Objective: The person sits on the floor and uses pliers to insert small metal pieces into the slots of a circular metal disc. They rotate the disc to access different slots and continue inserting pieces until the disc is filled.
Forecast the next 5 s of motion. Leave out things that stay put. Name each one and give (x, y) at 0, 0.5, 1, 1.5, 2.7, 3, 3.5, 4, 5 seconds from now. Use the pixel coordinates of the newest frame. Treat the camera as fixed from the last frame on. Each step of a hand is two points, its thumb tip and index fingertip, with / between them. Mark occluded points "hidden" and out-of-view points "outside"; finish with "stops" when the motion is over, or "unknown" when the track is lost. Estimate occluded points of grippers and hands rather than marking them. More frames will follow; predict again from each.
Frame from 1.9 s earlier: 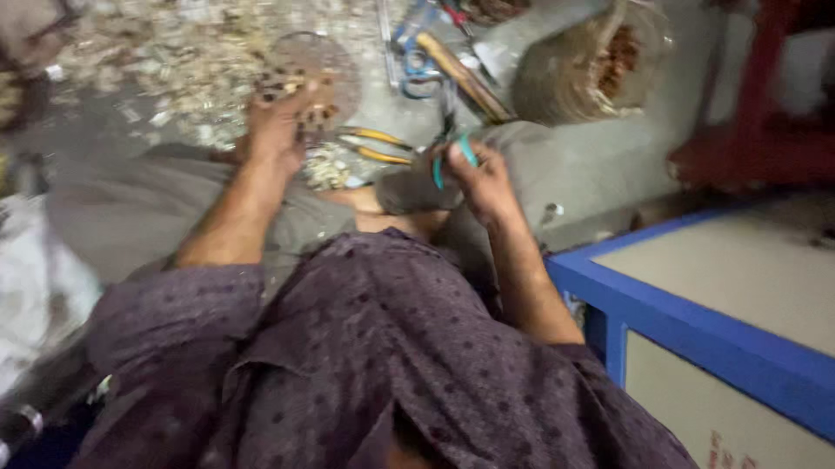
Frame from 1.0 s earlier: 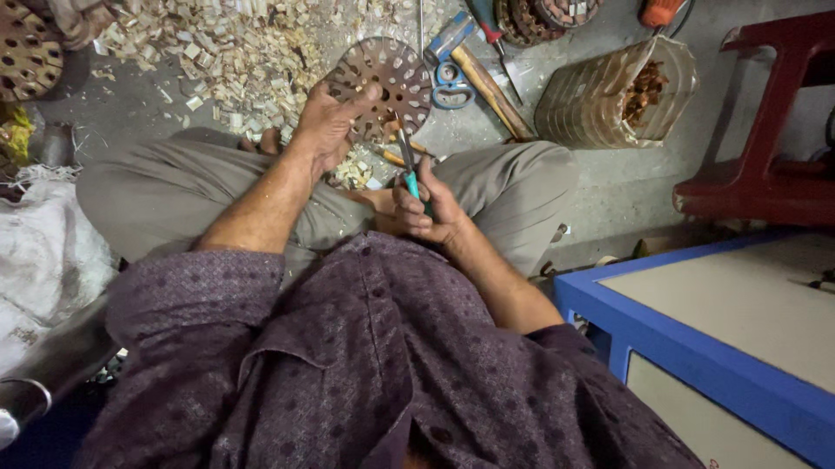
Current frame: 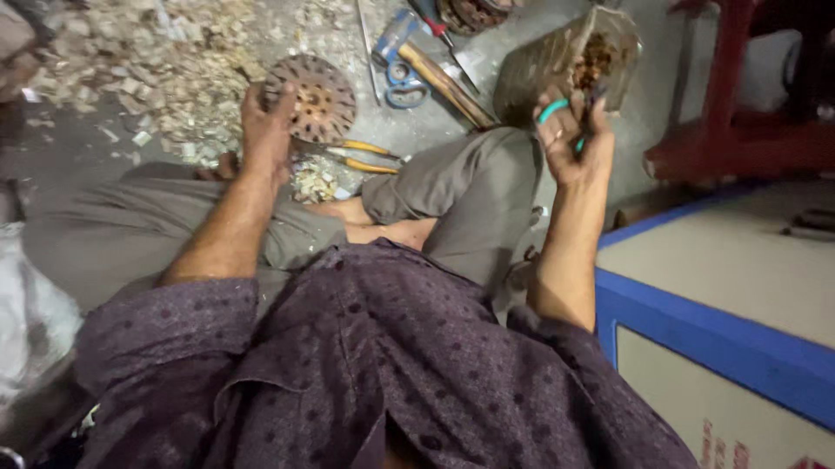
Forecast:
bare slotted metal disc: (311, 99) (308, 97) (318, 92) (333, 77) (300, 80) (307, 83) (316, 89) (309, 57) (304, 65)
teal-handled pliers: (566, 115) (386, 128) (397, 133) stops
blue-headed hammer with wooden handle: (431, 73) (431, 73) (431, 73) (431, 73) (362, 75) (357, 99) (368, 124) (381, 155) (381, 155)
left hand: (295, 88)/(279, 79) (309, 91)/(294, 92) (299, 80)/(305, 95) (219, 46)/(183, 34) (266, 62)/(276, 70) (270, 64)/(284, 66) (283, 73)/(285, 72) (329, 131)/(326, 117) (375, 139)/(372, 125)
right hand: (611, 94)/(580, 93) (381, 141)/(398, 142) (310, 142)/(319, 54) (314, 122)/(339, 38) (368, 78)/(369, 67) (352, 102)/(348, 82) (324, 156)/(344, 44) (299, 122)/(316, 4) (314, 127)/(286, 13)

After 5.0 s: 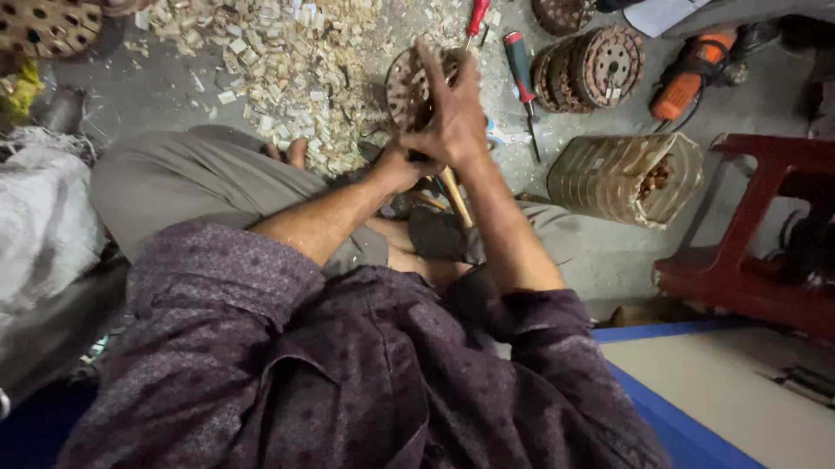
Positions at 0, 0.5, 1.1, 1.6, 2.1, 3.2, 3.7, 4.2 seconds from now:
bare slotted metal disc: (420, 91) (420, 92) (433, 96) (433, 95) (420, 89) (436, 90) (449, 89) (437, 70)
left hand: (440, 171)/(442, 158) (444, 171)/(440, 159) (445, 170)/(444, 153) (445, 172)/(440, 160) (445, 169)/(439, 160) (411, 69)/(416, 75) (417, 77)/(421, 79) (426, 90)/(405, 56)
right hand: (403, 146)/(426, 44) (399, 140)/(436, 40) (413, 143)/(452, 49) (415, 136)/(466, 38) (402, 139)/(443, 31) (416, 145)/(465, 39) (425, 145)/(479, 41) (457, 110)/(448, 106)

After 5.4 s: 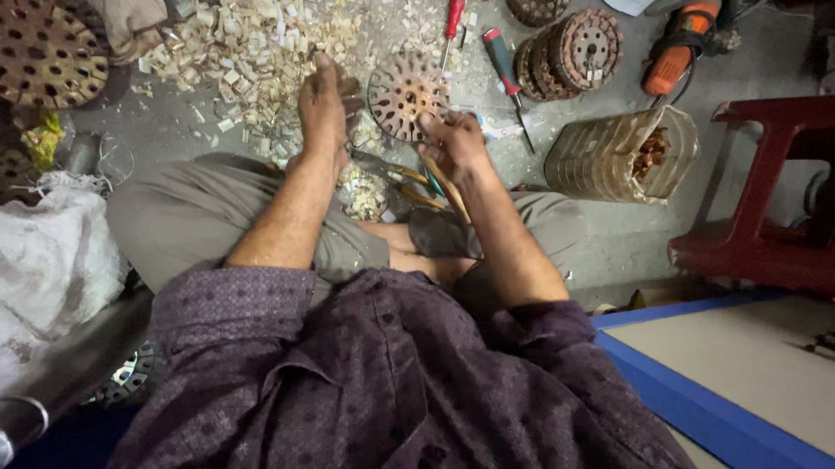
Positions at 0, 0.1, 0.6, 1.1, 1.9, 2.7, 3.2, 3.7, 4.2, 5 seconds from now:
bare slotted metal disc: (410, 96) (413, 94) (413, 98) (404, 105) (393, 96) (441, 95) (444, 92) (445, 98) (428, 128) (419, 136)
left hand: (321, 61)/(343, 76) (324, 60)/(347, 74) (330, 68)/(351, 82) (351, 70)/(369, 87) (326, 60)/(335, 76) (398, 114)/(396, 87) (400, 109)/(401, 97) (403, 123)/(401, 101) (400, 96)/(421, 97) (408, 98)/(414, 102)
right hand: (425, 114)/(424, 116) (432, 119)/(431, 119) (432, 120)/(429, 118) (425, 124)/(423, 120) (416, 110)/(429, 88) (463, 120)/(467, 103) (465, 119)/(467, 104) (464, 122)/(472, 112) (456, 149)/(464, 122) (434, 108)/(447, 100)

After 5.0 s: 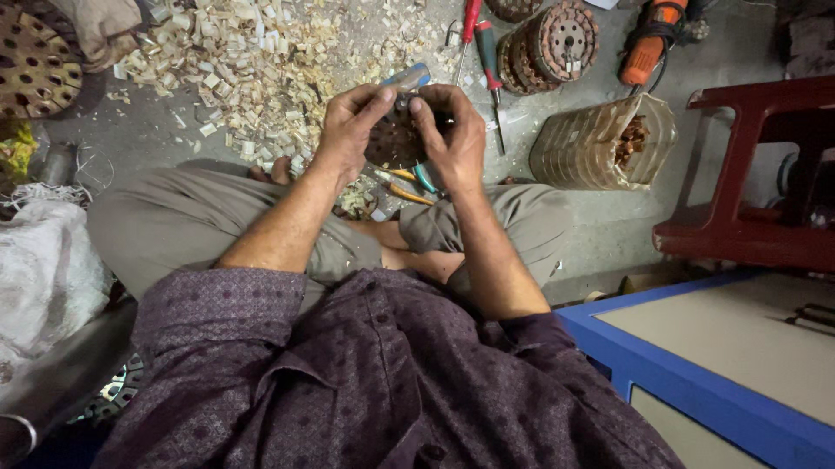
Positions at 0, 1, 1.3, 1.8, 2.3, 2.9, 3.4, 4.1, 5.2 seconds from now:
bare slotted metal disc: (402, 132) outside hidden hidden hidden hidden hidden hidden hidden
slotted metal disc with copper windings: (569, 40) (569, 40) (569, 40) (569, 40) (569, 40) (569, 40) (569, 40) (575, 22) (408, 114)
blue-headed hammer with wooden handle: (420, 117) (420, 117) (420, 117) (420, 117) (420, 117) (454, 91) (471, 95) stops
left hand: (388, 94)/(395, 97) (374, 68)/(374, 59) (389, 70)/(389, 59) (370, 58)/(370, 53) (315, 45)/(315, 40) (306, 55)/(305, 51) (303, 61)/(301, 64) (334, 70)/(329, 69) (399, 124)/(390, 108)
right hand: (415, 103)/(427, 94) (577, 1)/outside outside outside (550, 28)/(554, 6) (459, 114)/(469, 88) (535, 66)/(596, 50) (588, 26)/(595, 18) (437, 121)/(427, 107)

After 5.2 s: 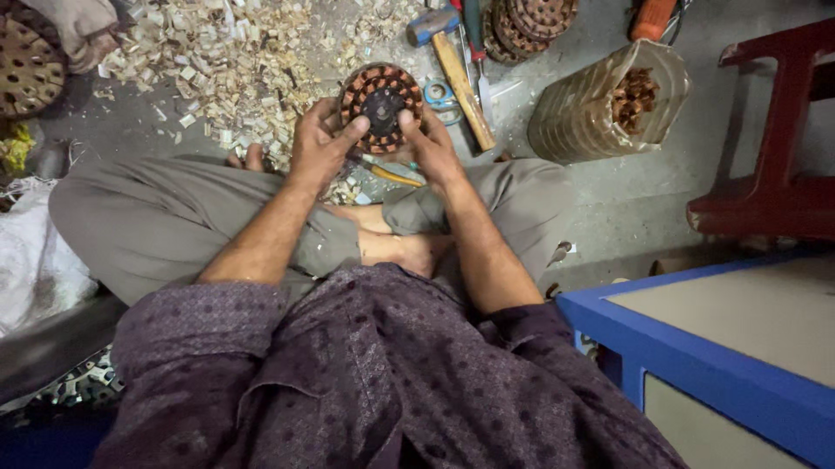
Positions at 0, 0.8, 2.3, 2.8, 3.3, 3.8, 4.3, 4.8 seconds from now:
slotted metal disc with copper windings: (381, 108) (302, 97) (300, 83) (312, 90) stops
yellow-handled pliers: (381, 168) (381, 168) (369, 135) (357, 130) (359, 130) (365, 126) (356, 131) (357, 124)
left hand: (364, 122)/(355, 105) (313, 103)/(287, 101) (315, 95)/(299, 65) (309, 110)/(311, 68) (306, 106)/(313, 68) (317, 99)/(305, 66) (315, 103)/(310, 67) (317, 105)/(318, 70)
right hand: (406, 115)/(398, 100) (356, 149)/(371, 142) (370, 168)/(365, 146) (359, 156)/(363, 138) (349, 149)/(371, 144) (360, 142)/(383, 151) (358, 163)/(354, 141) (356, 140)/(372, 119)

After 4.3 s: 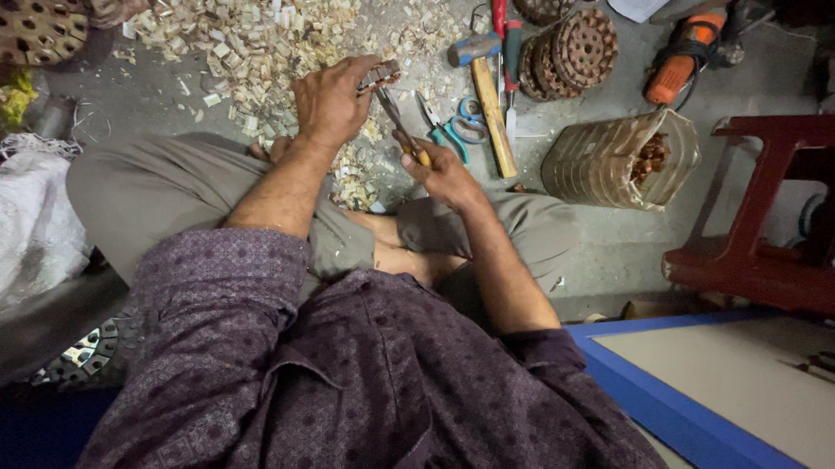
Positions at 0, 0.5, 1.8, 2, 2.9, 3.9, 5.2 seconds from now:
right hand: (401, 160)/(398, 138) (401, 138)/(417, 121) (401, 159)/(399, 141) (403, 151)/(403, 134) (394, 140)/(415, 147) (406, 151)/(405, 137) (399, 160)/(396, 145)

